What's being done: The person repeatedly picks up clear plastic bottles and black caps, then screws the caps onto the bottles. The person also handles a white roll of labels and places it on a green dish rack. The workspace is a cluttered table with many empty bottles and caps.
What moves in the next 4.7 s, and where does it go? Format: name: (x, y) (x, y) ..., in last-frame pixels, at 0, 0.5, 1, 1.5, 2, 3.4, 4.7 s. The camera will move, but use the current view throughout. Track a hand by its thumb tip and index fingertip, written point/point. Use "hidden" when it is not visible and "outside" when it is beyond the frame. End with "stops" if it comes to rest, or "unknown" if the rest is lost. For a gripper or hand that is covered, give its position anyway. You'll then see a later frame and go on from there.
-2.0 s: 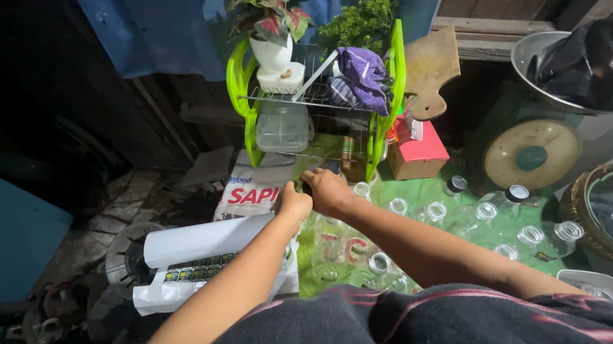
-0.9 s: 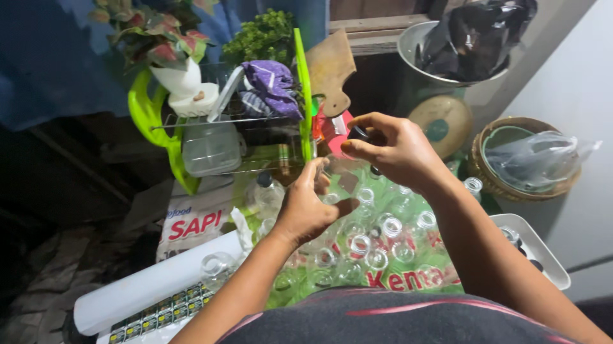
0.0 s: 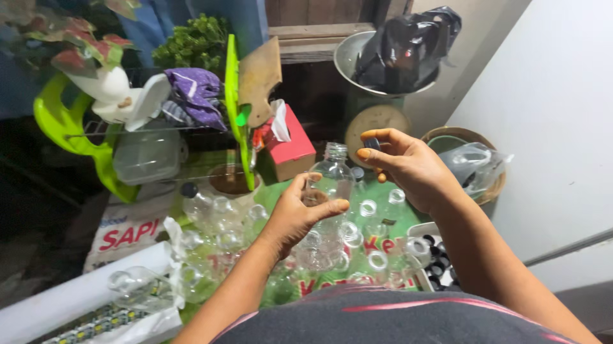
clear plastic bottle: (326, 199) (361, 212) (362, 220) (355, 227) (358, 228) (291, 142) (257, 180)
black bottle cap: (372, 145) (455, 178) hidden hidden hidden hidden hidden
left hand: (344, 206)/(320, 176) (383, 198)/(360, 189) (387, 204)/(360, 195) (382, 212)/(350, 201) (385, 214)/(351, 204) (261, 210)/(231, 195) (206, 204)/(192, 193)
right hand: (365, 152)/(360, 138) (447, 184)/(439, 173) (432, 258)/(429, 255) (424, 265)/(425, 259) (432, 255)/(434, 249) (305, 129)/(311, 107) (248, 181)/(250, 167)

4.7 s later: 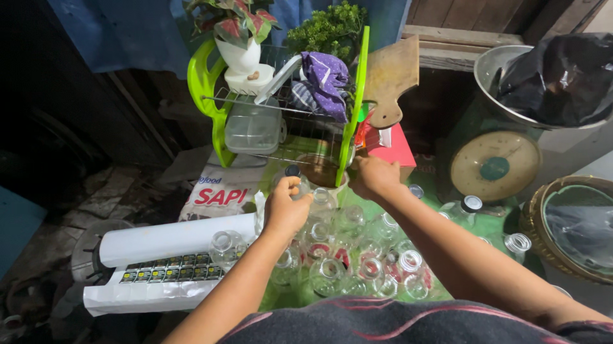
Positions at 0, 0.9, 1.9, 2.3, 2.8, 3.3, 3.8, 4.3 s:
clear plastic bottle: (352, 182) (361, 195) stops
clear plastic bottle: (292, 188) (288, 193) (372, 202) (435, 241) (476, 237) (502, 234) (487, 231) (498, 276)
black bottle cap: (292, 171) (287, 173) (419, 174) (519, 223) outside hidden hidden hidden
left hand: (311, 197)/(297, 181) (291, 192)/(283, 169) (398, 247)/(370, 179) (462, 302)/(435, 232) (534, 299)/(494, 230) (578, 304)/(527, 233) (567, 293)/(521, 231) outside/(531, 268)
right hand: (352, 183)/(355, 167) (294, 183)/(290, 168) (414, 183)/(408, 172) (522, 241)/(496, 209) outside outside/(555, 341) outside/(551, 339) outside

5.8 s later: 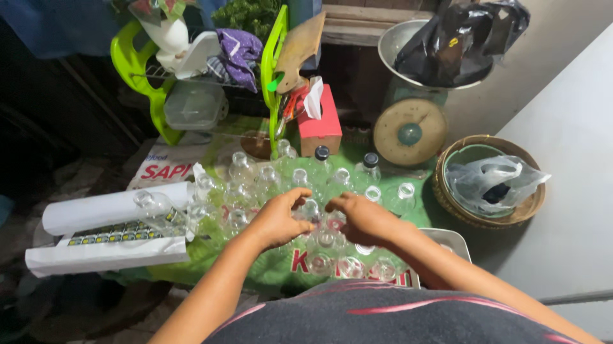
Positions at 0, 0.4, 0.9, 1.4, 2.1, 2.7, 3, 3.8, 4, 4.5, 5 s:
clear plastic bottle: (321, 171) (321, 171) (314, 160) (314, 155) (332, 135) (352, 160) (371, 161) (387, 168) (386, 167) (375, 167) (338, 127)
black bottle cap: (322, 152) (322, 152) (323, 146) (325, 141) (361, 112) (405, 136) (447, 169) hidden hidden hidden hidden
left hand: (313, 228)/(310, 192) (316, 167)/(297, 134) (312, 153)/(299, 121) (312, 152)/(301, 121) (339, 160)/(329, 108) (360, 192)/(343, 141) (386, 188)/(358, 138) (401, 197)/(371, 148) (400, 196)/(370, 148) (385, 199)/(358, 146) (333, 156)/(295, 103)
right hand: (342, 230)/(328, 207) (326, 155)/(327, 135) (322, 155)/(320, 141) (321, 147)/(321, 135) (342, 124)/(346, 110) (393, 146)/(390, 129) (437, 177)/(438, 164) (440, 274)/(445, 265) (448, 247)/(453, 240) (400, 147)/(397, 132) (354, 109)/(362, 89)

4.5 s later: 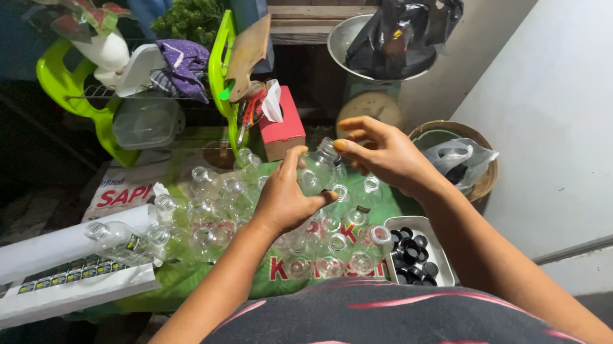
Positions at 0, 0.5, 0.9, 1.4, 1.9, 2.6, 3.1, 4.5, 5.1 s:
clear plastic bottle: (317, 168) (276, 134) (271, 142) (277, 168) (283, 168) stops
clear plastic bottle: (330, 174) (330, 174) hidden hidden hidden (331, 157) (333, 127) (352, 185) (355, 175)
black bottle cap: (335, 155) (335, 155) (335, 155) (335, 155) (335, 155) (349, 131) (367, 101) (412, 163) hidden
left hand: (335, 198)/(304, 148) (277, 161)/(231, 112) (245, 163)/(205, 125) (240, 170)/(212, 136) (246, 169)/(219, 136) (270, 170)/(252, 140) (337, 175)/(310, 110) (353, 224)/(338, 168) (362, 211)/(337, 155)
right hand: (338, 146)/(337, 131) (289, 113)/(296, 92) (280, 131)/(278, 115) (279, 164)/(276, 151) (279, 165)/(279, 138) (331, 159)/(335, 145) (342, 114)/(347, 103) (415, 184)/(402, 163) (417, 264)/(417, 254)

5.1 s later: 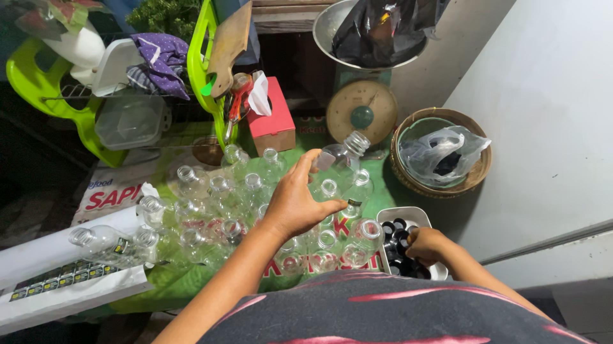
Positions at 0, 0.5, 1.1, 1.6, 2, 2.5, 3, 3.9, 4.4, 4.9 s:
clear plastic bottle: (336, 169) (336, 171) (295, 171) (180, 125) (113, 133) (145, 164) (164, 177) (165, 172) (151, 175) (151, 175)
clear plastic bottle with label: (105, 245) (105, 245) (105, 245) (105, 245) (105, 245) (105, 245) (107, 225) (128, 222) (130, 232) (119, 235)
left hand: (344, 205)/(318, 150) (347, 205)/(319, 150) (312, 209)/(275, 150) (173, 186)/(145, 139) (121, 191)/(115, 172) (91, 201)/(82, 184) (86, 207)/(78, 194) (106, 231)/(108, 211) (93, 233)/(110, 219) (81, 228)/(90, 204)
right hand: (408, 254)/(408, 245) (401, 184)/(398, 177) (301, 157)/(301, 132) (205, 98)/(209, 75) (129, 117)/(125, 94) (144, 143)/(148, 126) (153, 167)/(159, 148) (154, 162)/(165, 147) (128, 172)/(141, 157) (87, 230)/(87, 209)

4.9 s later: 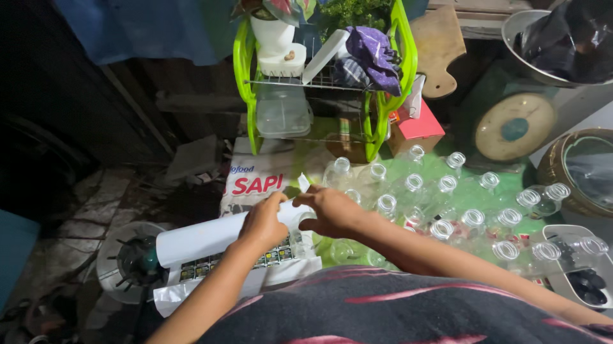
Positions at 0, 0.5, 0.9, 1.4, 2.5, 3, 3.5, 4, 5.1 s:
clear plastic bottle with label: (303, 234) (313, 205) (310, 183) (330, 198) (385, 207) (407, 208) (416, 190) (408, 189) (384, 144)
white roll of labels: (218, 253) (237, 240) (245, 258) stops
left hand: (279, 223)/(284, 199) (240, 237)/(243, 203) (269, 239)/(257, 220) (303, 180)/(318, 180) (372, 168)/(401, 183) (399, 170)/(422, 180) (407, 156)/(429, 167) (394, 151)/(418, 164) (357, 149)/(352, 120)
right hand: (303, 229)/(297, 206) (306, 201)/(307, 183) (309, 161)/(314, 142) (359, 126)/(353, 140) (417, 172)/(405, 150) (437, 171)/(423, 157) (425, 163)/(428, 138) (440, 149)/(418, 138) (407, 115)/(405, 105)

